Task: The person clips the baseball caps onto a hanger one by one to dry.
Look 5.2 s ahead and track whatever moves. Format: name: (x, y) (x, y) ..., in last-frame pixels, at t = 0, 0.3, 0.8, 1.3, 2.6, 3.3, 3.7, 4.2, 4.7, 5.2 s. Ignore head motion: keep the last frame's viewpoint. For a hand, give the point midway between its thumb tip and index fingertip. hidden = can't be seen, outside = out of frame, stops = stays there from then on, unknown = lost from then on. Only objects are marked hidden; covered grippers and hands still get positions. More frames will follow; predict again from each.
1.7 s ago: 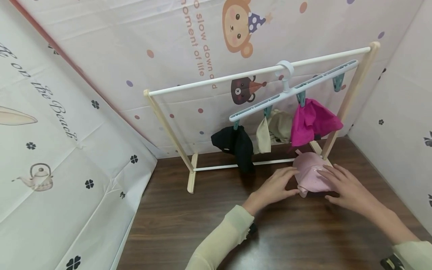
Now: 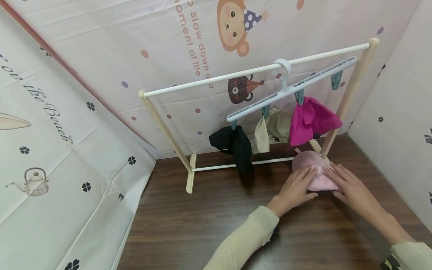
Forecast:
light pink baseball cap: (313, 171) (314, 170) (315, 170) (315, 170) (323, 177) (329, 182) stops
left hand: (321, 183) (323, 183) (324, 185) (323, 184) (318, 174) (320, 173) stops
right hand: (329, 181) (330, 181) (335, 181) (334, 181) (339, 176) (336, 175) (340, 179) (337, 177) (331, 178) (329, 179)

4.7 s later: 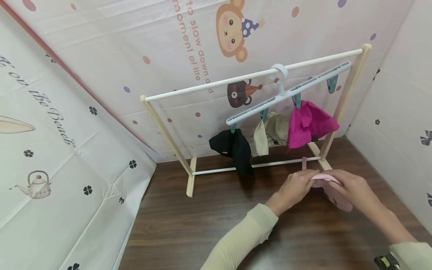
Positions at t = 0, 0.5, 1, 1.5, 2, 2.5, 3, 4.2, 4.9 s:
light pink baseball cap: (329, 186) (328, 186) (329, 186) (330, 184) (337, 175) (342, 167) (350, 156) (357, 153) (354, 155)
left hand: (322, 176) (320, 174) (321, 174) (322, 167) (329, 158) (333, 149) (341, 137) (344, 82) (349, 79)
right hand: (329, 179) (328, 180) (331, 179) (336, 170) (346, 162) (350, 150) (361, 134) (368, 130) (363, 132)

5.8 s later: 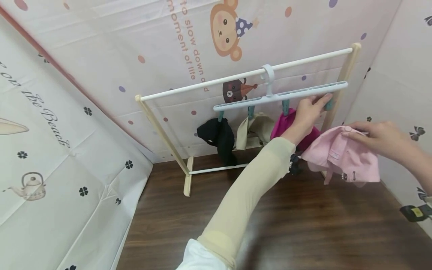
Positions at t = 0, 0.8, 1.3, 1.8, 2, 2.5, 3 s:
light pink baseball cap: (342, 153) (331, 153) (325, 151) (319, 148) (320, 148) stops
light blue clip hanger with caps: (273, 97) (264, 100) (263, 101) stops
left hand: (336, 92) (322, 105) stops
right hand: (350, 132) (341, 133) (335, 129) (329, 126) (329, 125) stops

